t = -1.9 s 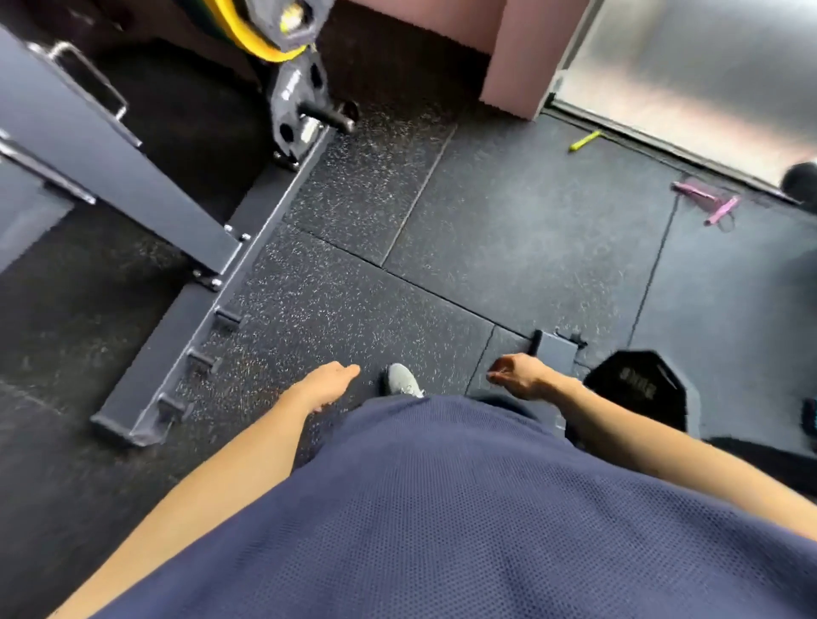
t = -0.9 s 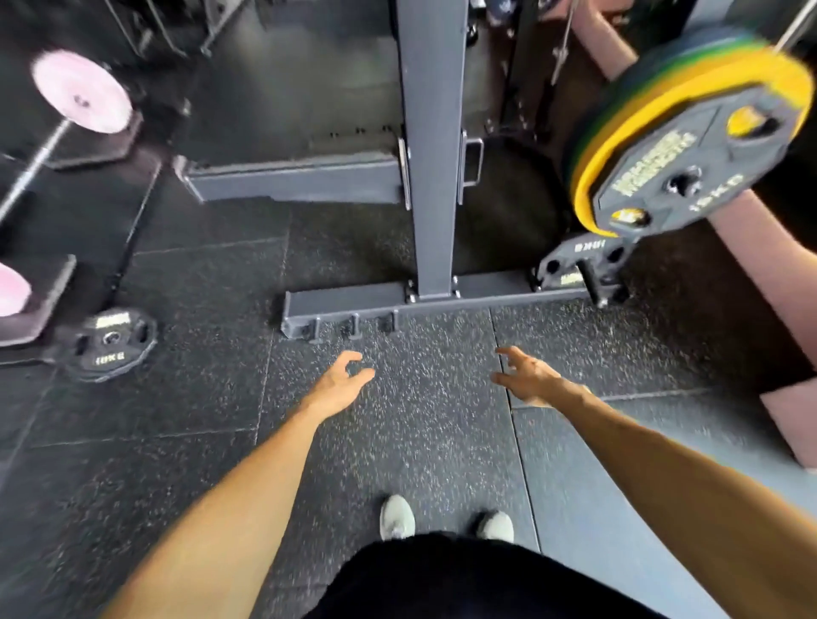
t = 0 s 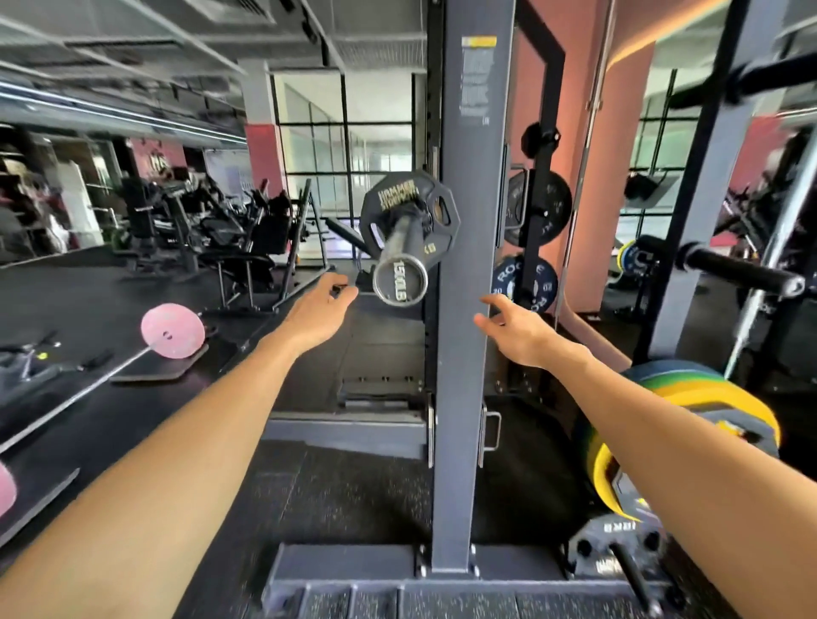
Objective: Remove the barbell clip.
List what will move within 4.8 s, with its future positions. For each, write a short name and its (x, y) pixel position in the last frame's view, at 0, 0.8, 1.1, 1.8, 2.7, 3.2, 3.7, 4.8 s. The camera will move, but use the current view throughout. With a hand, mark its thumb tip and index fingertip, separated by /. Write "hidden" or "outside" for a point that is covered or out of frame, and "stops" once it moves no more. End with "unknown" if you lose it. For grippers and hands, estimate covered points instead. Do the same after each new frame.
black barbell clip: (406, 218) (406, 218) (404, 212) (411, 218) (409, 236) (405, 273) (375, 305) (150, 270)
left hand: (353, 278)/(349, 276) (369, 197)/(372, 203) (390, 203)/(396, 202) (399, 206)/(396, 217) (384, 235)/(381, 235) (376, 255)/(375, 251) (339, 287)/(343, 262) (121, 257)/(139, 259)
right hand: (474, 309)/(480, 293) (428, 186)/(444, 211) (410, 187)/(431, 209) (443, 201)/(437, 218) (459, 236)/(452, 253) (467, 259)/(447, 262) (410, 305)/(421, 306) (174, 254)/(204, 269)

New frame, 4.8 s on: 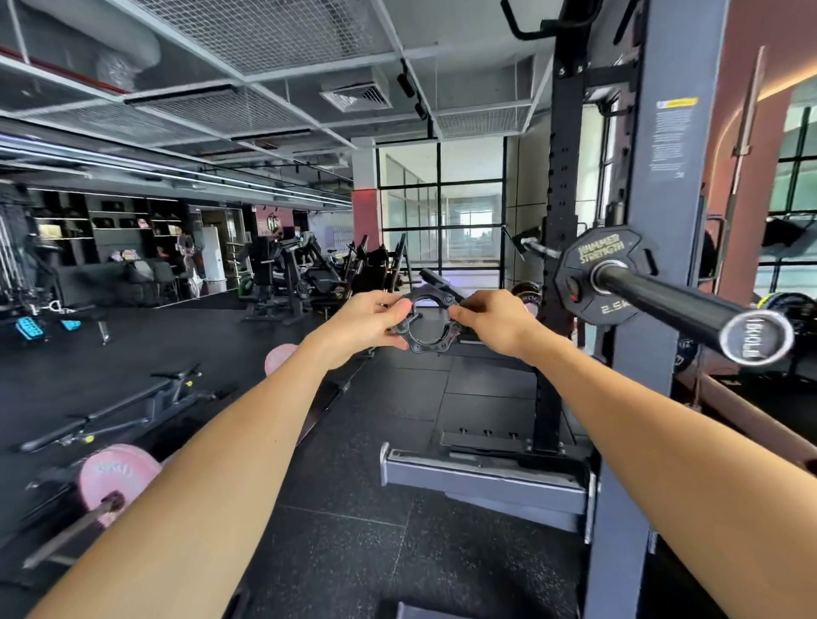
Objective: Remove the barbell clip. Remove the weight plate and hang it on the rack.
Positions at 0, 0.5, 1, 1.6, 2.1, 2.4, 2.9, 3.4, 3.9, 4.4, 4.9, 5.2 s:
black barbell clip: (428, 319) (413, 346) (422, 395) (425, 449) (423, 453) (422, 449) (422, 449) hidden hidden hidden hidden hidden
left hand: (407, 307)/(408, 309) (401, 336)/(396, 343) (411, 391)/(410, 397) (414, 443)/(413, 451) (414, 443)/(412, 451) (415, 435)/(407, 437) (422, 443)/(411, 429) (473, 432)/(457, 405) (597, 370)/(574, 342) (595, 308)/(573, 285) (572, 277)/(559, 265) (567, 284)/(552, 270)
right hand: (449, 306)/(459, 319) (430, 336)/(432, 337) (435, 388)/(434, 391) (436, 441)/(436, 442) (435, 443)/(436, 451) (433, 435)/(440, 433) (435, 438)/(441, 422) (497, 427)/(508, 398) (662, 389)/(669, 357) (698, 311)/(703, 283) (649, 256)/(652, 250) (660, 266)/(657, 253)

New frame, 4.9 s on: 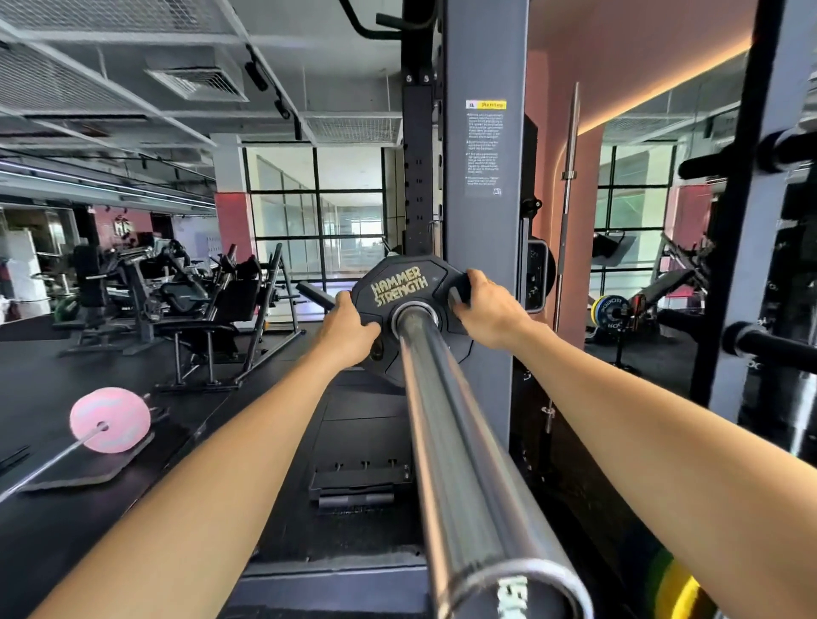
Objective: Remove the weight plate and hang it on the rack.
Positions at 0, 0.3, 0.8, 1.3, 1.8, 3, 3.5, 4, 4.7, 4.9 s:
black 2.5 kg Hammer Strength plate: (414, 319) (415, 321) (430, 374) (480, 519) hidden outside outside outside outside outside
left hand: (369, 325)/(354, 307) (366, 334)/(348, 313) (329, 378)/(327, 353) (275, 508)/(289, 431) unknown
right hand: (457, 296)/(464, 287) (473, 307)/(470, 290) (501, 335)/(516, 323) (606, 442)/(632, 411) unknown

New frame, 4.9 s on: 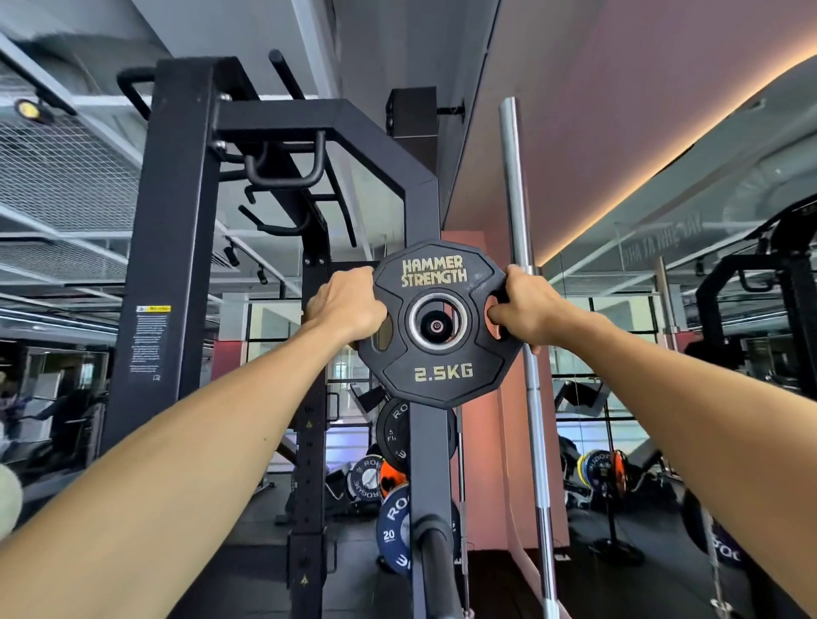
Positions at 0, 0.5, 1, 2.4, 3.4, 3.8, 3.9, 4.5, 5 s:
black 2.5 kg Hammer Strength plate: (437, 323) (433, 334) stops
left hand: (367, 307)/(370, 296) (379, 321)/(384, 305) (382, 329)/(385, 315) (348, 483)/(320, 443) outside outside outside outside outside
right hand: (494, 307)/(502, 297) (475, 323)/(483, 317) (464, 330)/(474, 326) (417, 470)/(436, 422) outside outside outside outside outside/(26, 470)

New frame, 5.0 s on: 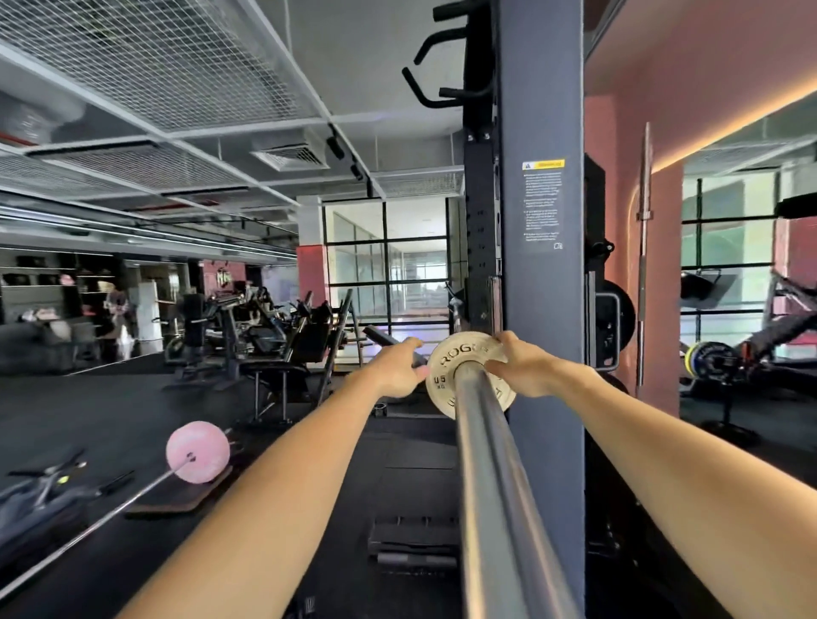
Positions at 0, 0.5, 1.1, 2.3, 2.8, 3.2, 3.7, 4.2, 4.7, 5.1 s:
small cream Rogue plate: (470, 374) (475, 387) (491, 463) hidden hidden outside outside outside outside outside
left hand: (432, 369)/(423, 348) (436, 383)/(434, 375) (427, 452)/(431, 440) unknown
right hand: (488, 361)/(498, 339) (503, 379)/(514, 379) (539, 446)/(554, 444) unknown

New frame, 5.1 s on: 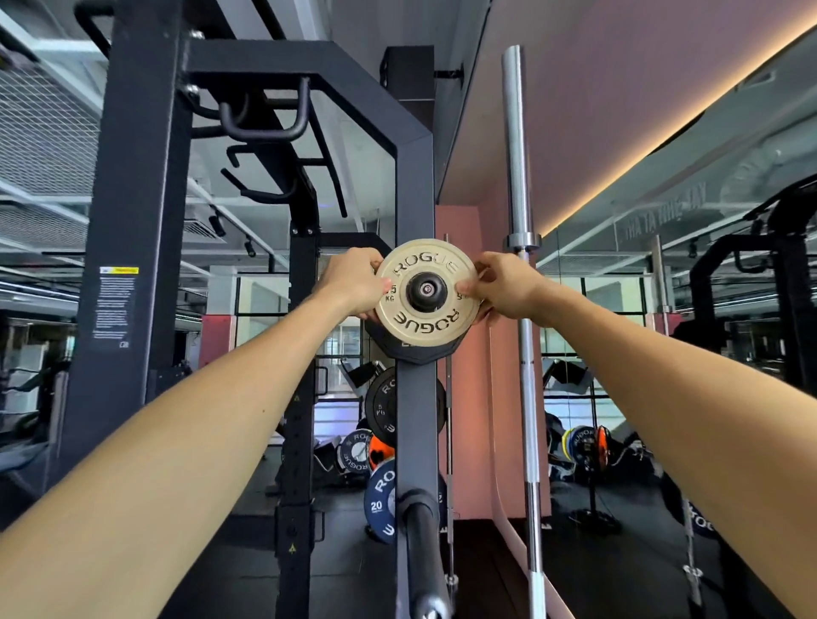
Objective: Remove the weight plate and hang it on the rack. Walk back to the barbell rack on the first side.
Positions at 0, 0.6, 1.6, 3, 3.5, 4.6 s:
small cream Rogue plate: (426, 292) (420, 306) (418, 309) hidden hidden hidden
left hand: (386, 280)/(390, 276) (392, 292)/(375, 308) (372, 391)/(357, 382) unknown
right hand: (457, 286)/(468, 280) (444, 305)/(463, 314) (418, 372)/(436, 373) unknown

